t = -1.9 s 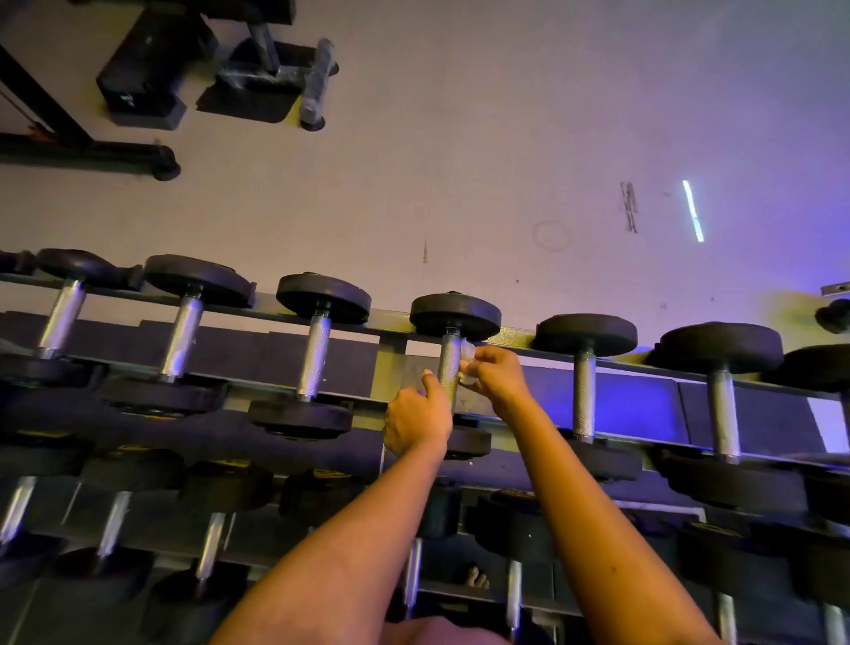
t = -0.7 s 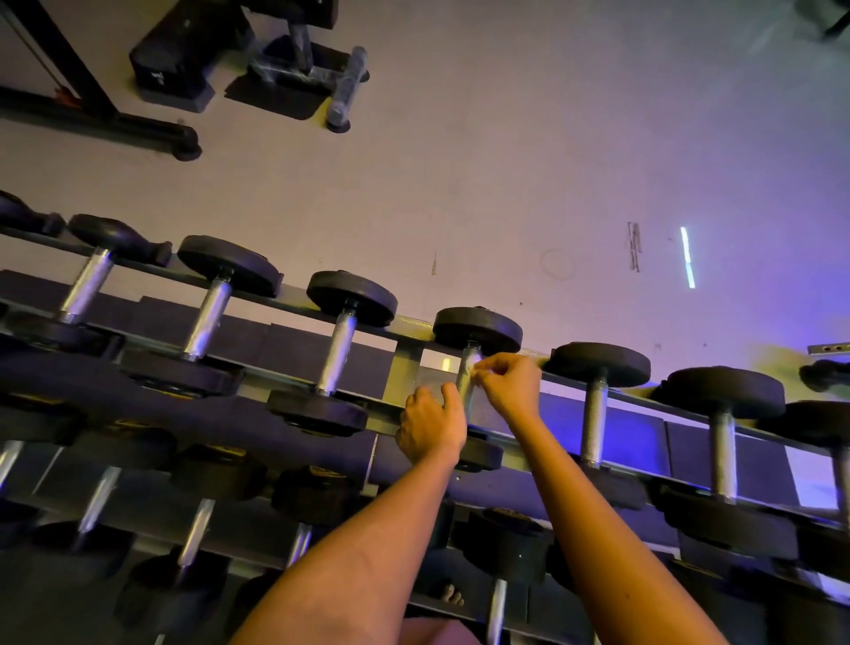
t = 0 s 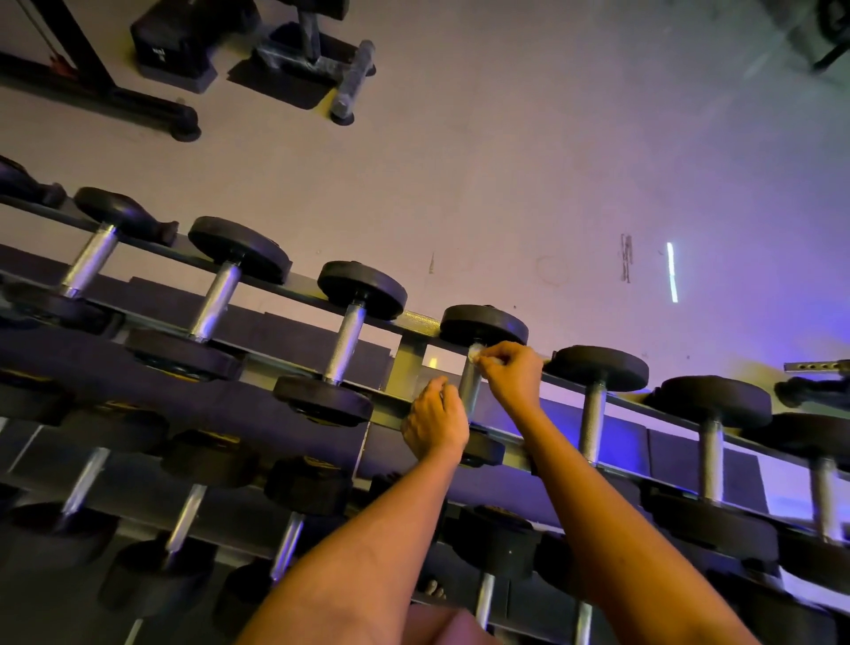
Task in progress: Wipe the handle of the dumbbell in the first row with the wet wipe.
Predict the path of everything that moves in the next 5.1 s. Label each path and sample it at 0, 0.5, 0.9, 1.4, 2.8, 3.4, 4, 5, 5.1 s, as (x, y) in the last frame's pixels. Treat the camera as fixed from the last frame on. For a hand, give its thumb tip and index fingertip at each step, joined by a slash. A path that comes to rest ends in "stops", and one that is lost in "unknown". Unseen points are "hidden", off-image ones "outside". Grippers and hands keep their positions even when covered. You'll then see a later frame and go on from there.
white wet wipe: (475, 354) (470, 374) (474, 368) (478, 360) (476, 410) (475, 368) (480, 355) (467, 399) (464, 416)
left hand: (442, 385)/(443, 374) (440, 384)/(436, 369) (444, 385)/(438, 368) (452, 373)/(454, 383) (446, 420)/(446, 421) (426, 381)/(416, 389) (434, 374)/(442, 391) stops
right hand: (480, 360)/(477, 360) (478, 374)/(475, 375) (475, 406)/(466, 406) (480, 358)/(479, 360) (476, 407)/(480, 410) (485, 373)/(479, 372) (489, 358)/(483, 359) (478, 404)/(474, 410) (476, 417)/(470, 422)

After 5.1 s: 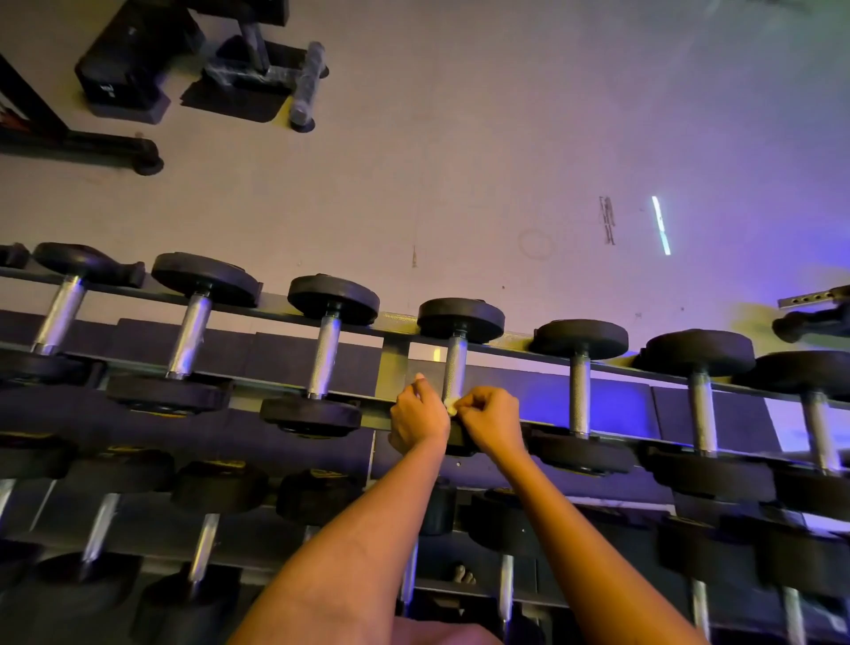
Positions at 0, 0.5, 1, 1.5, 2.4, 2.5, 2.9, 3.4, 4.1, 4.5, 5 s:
white wet wipe: (452, 408) (477, 411) (553, 527) (611, 604) (693, 534) (692, 513) (641, 416) (592, 402) (585, 372) (589, 378) (589, 419)
left hand: (414, 374)/(428, 392) (437, 403)/(443, 421) (500, 498)/(509, 494) (544, 546)/(568, 567) (610, 532)/(621, 525) (606, 512)/(615, 505) (570, 415)/(565, 413) (549, 399)/(541, 407) (551, 397)/(548, 407) (553, 399)/(554, 409) (555, 403)/(562, 415)
right hand: (463, 408)/(458, 414) (489, 413)/(483, 411) (559, 521)/(554, 522) (616, 615)/(610, 599) (691, 532)/(688, 534) (690, 508)/(688, 510) (643, 419)/(647, 422) (599, 407)/(596, 415) (591, 384)/(589, 387) (600, 392)/(593, 401) (598, 433)/(600, 433)

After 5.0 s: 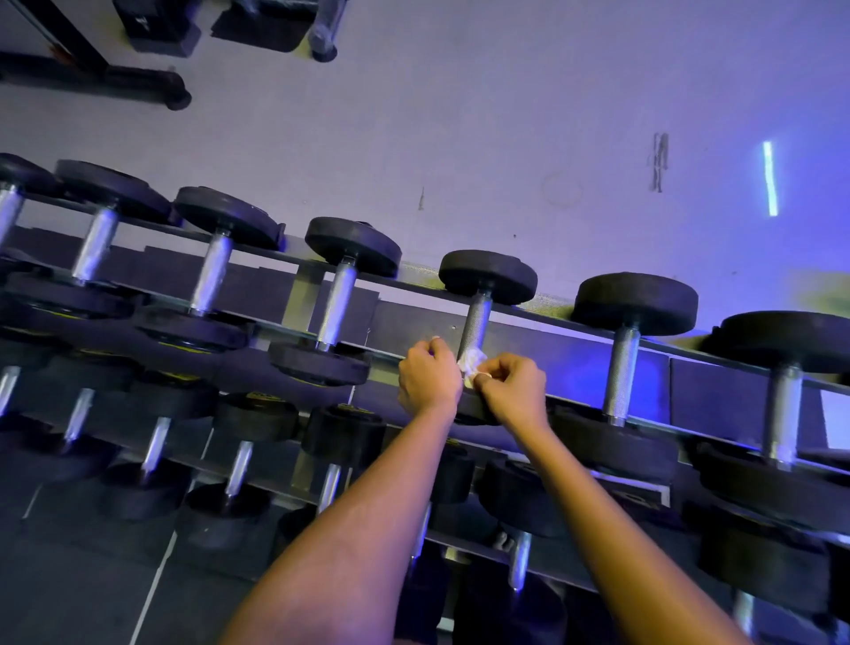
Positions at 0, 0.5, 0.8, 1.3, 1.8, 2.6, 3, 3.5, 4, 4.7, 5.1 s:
white wet wipe: (471, 364) (487, 324) (477, 332) (459, 350) (457, 347) (467, 356) (481, 308) (466, 363) (467, 361) (479, 328) (472, 328)
left hand: (430, 341)/(445, 357) (431, 343)/(445, 358) (430, 342)/(442, 349) (430, 339)/(433, 337) (429, 338)/(433, 337) (430, 337)/(442, 351) (430, 337)/(443, 352) (439, 348)/(446, 351) (448, 378)/(462, 385) (446, 372)/(443, 375) (422, 368)/(428, 373)
right hand: (481, 380)/(477, 380) (485, 341)/(487, 341) (487, 346)/(485, 341) (462, 356)/(469, 369) (462, 353)/(467, 365) (474, 365)/(474, 365) (483, 316)/(484, 320) (475, 370)/(474, 377) (475, 369)/(474, 373) (485, 336)/(484, 338) (472, 332)/(484, 354)

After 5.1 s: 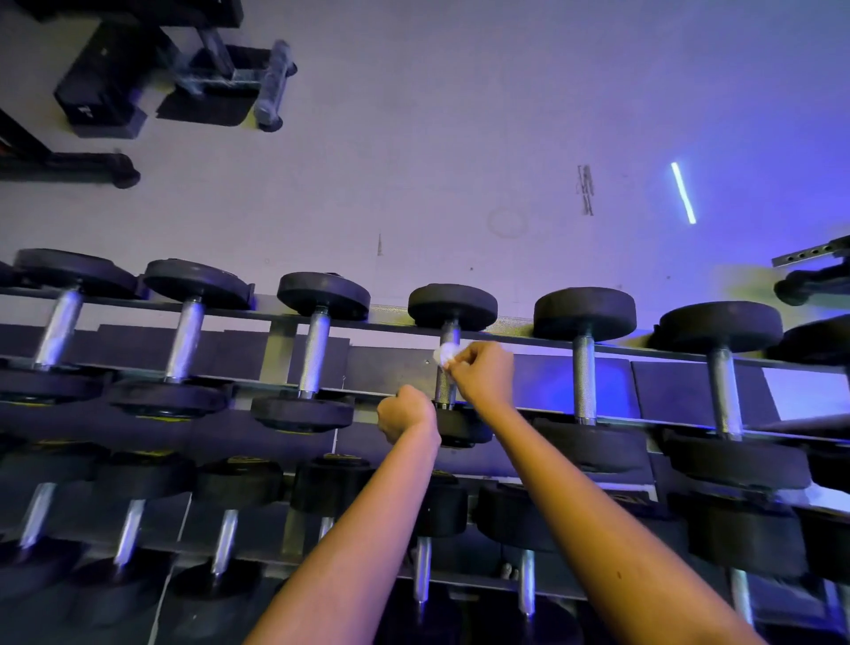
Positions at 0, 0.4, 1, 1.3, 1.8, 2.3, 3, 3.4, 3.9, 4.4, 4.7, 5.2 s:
white wet wipe: (445, 355) (449, 336) (444, 375) (444, 327) (447, 379) (451, 371) (550, 410) (645, 439) (640, 428) (602, 389) (588, 342) (591, 396)
left hand: (403, 400)/(410, 404) (403, 393)/(410, 399) (401, 386)/(411, 396) (399, 383)/(410, 395) (399, 384)/(408, 397) (400, 385)/(407, 399) (510, 400)/(522, 424) (589, 417)/(600, 437) (603, 420)/(589, 424) (561, 392)/(551, 411) (557, 387)/(551, 408) (562, 387)/(559, 408)
right hand: (445, 359)/(459, 378) (459, 348)/(458, 356) (453, 375)/(456, 386) (459, 331)/(456, 332) (459, 384)/(458, 387) (456, 379)/(459, 382) (553, 412)/(562, 417) (651, 443)/(657, 447) (648, 433)/(655, 436) (610, 396)/(615, 397) (599, 346)/(595, 346) (603, 403)/(601, 406)

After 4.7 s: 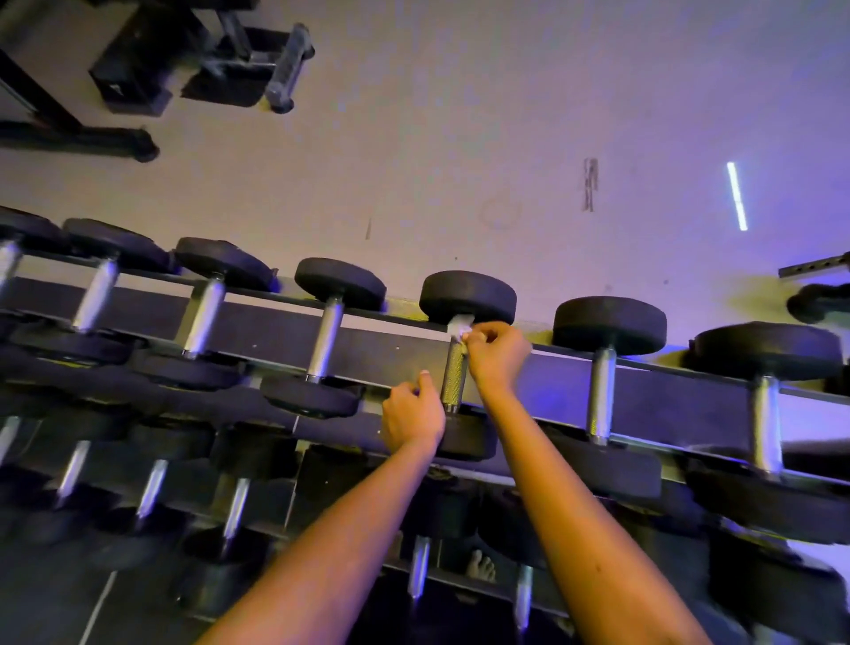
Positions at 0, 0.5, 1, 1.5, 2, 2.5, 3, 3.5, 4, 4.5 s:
white wet wipe: (460, 328) (453, 382) (453, 367) (457, 325) (458, 339) (454, 382) (469, 332) (450, 339) (446, 382) (443, 386)
left hand: (419, 370)/(422, 392) (424, 370)/(429, 393) (424, 369)/(435, 395) (425, 369)/(436, 396) (425, 368)/(435, 396) (427, 369)/(435, 401) (429, 366)/(438, 403) (430, 365)/(439, 403) (424, 370)/(429, 389) (425, 404)/(433, 422)
right hand: (470, 333)/(467, 333) (463, 391)/(461, 393) (464, 378)/(464, 388) (470, 333)/(465, 336) (471, 349)/(462, 352) (459, 391)/(463, 390) (467, 342)/(471, 340) (462, 346)/(456, 352) (456, 396)/(455, 405) (452, 390)/(452, 393)

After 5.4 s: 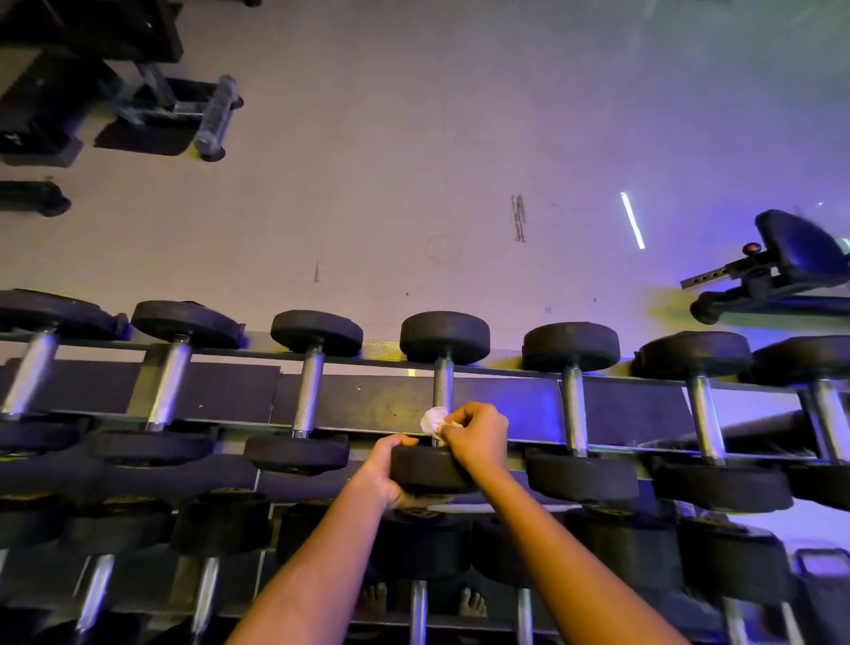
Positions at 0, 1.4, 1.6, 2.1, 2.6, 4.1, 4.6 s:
white wet wipe: (434, 422) (447, 361) (440, 359) (447, 387) (453, 369) (436, 367) (433, 396)
left hand: (418, 447)/(433, 461) (397, 428)/(406, 447) stops
right hand: (445, 424)/(449, 428) (453, 372)/(452, 379) (440, 366)/(441, 373) (449, 392)/(462, 406) (459, 374)/(457, 375) (444, 366)/(442, 370) (441, 389)/(443, 394)

